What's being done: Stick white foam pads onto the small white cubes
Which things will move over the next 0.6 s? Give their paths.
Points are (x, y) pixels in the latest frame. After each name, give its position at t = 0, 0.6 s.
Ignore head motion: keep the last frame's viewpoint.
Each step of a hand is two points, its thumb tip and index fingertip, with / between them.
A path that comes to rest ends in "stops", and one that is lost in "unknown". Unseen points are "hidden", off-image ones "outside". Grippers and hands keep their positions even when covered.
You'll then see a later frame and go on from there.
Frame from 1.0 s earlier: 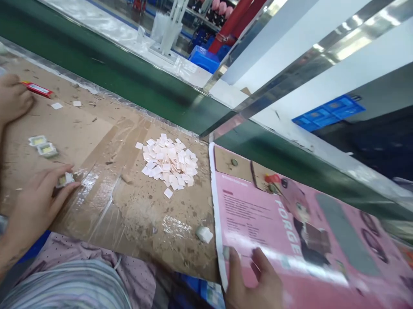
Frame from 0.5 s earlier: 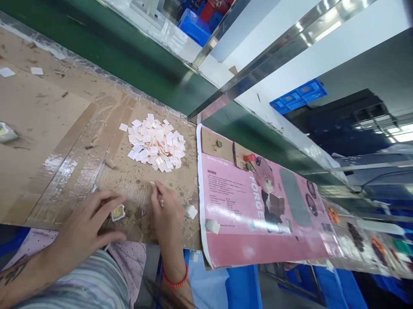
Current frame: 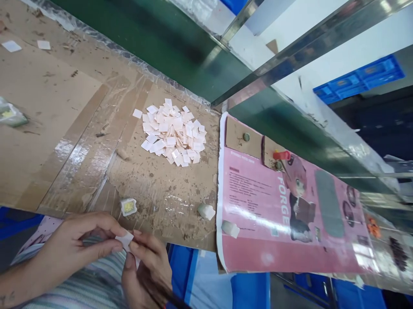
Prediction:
white square foam pad: (125, 240) (147, 228)
left hand: (120, 238)/(122, 233) (121, 210)/(135, 198)
right hand: (126, 255)/(129, 245) (149, 230)/(145, 231)

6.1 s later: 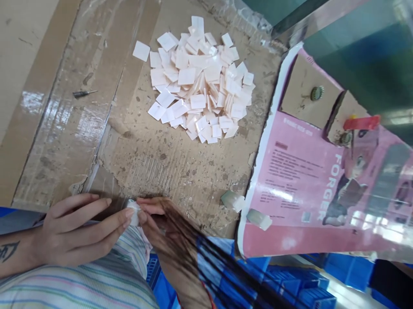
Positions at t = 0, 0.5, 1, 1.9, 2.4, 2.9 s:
small white cube: (132, 210) (131, 211) (131, 211) (136, 227) (130, 229) (123, 236)
white square foam pad: (133, 214) (132, 213) (131, 213) (135, 229) (130, 231) (117, 242)
left hand: (103, 217)/(123, 234) (96, 215)/(109, 231) (102, 213)/(120, 231) (119, 236)/(138, 210) (117, 238)/(128, 217) (111, 238)/(128, 209)
right hand: (134, 214)/(135, 210) (135, 212)/(137, 212) (135, 211)/(136, 211) (129, 247)/(131, 207) (126, 243)/(127, 221) (127, 266)/(130, 230)

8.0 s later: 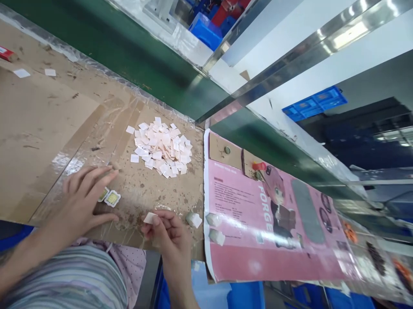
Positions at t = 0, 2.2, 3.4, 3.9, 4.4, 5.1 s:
small white cube: (112, 199) (137, 223) (139, 222) (139, 220) (140, 218) (136, 222)
white square foam pad: (150, 219) (128, 258) (137, 225) (137, 223) stops
left hand: (119, 202)/(115, 175) (130, 263)/(135, 246) (121, 228)/(134, 229) (114, 234)/(135, 225) (114, 236)/(138, 224) unknown
right hand: (155, 213)/(151, 214) (115, 285)/(107, 275) (141, 255)/(131, 239) unknown

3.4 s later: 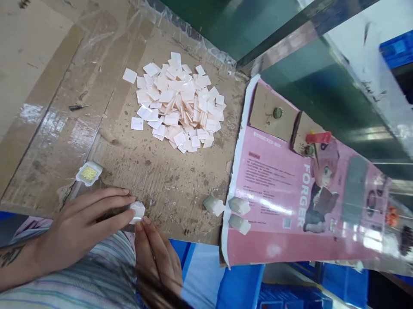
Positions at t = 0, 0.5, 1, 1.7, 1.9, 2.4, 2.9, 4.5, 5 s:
left hand: (116, 217)/(133, 217) (108, 221)/(134, 212) (109, 223)/(136, 214) unknown

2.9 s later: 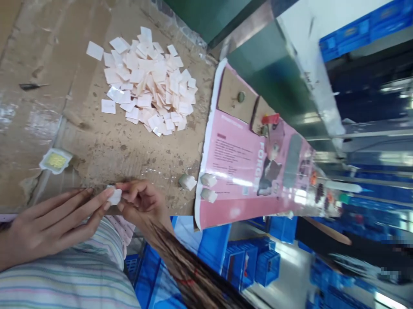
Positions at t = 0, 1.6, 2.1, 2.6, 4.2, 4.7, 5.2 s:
left hand: (79, 220)/(110, 208) (91, 210)/(104, 214) (84, 208)/(87, 205) (99, 201)/(116, 191) (91, 202)/(109, 203) (72, 193)/(109, 192) (75, 207)/(44, 232)
right hand: (113, 206)/(127, 204) (112, 199)/(131, 199) (115, 197)/(131, 199) (114, 197)/(131, 200) (122, 205)/(111, 199) (168, 211)/(156, 199) (158, 209)/(140, 222)

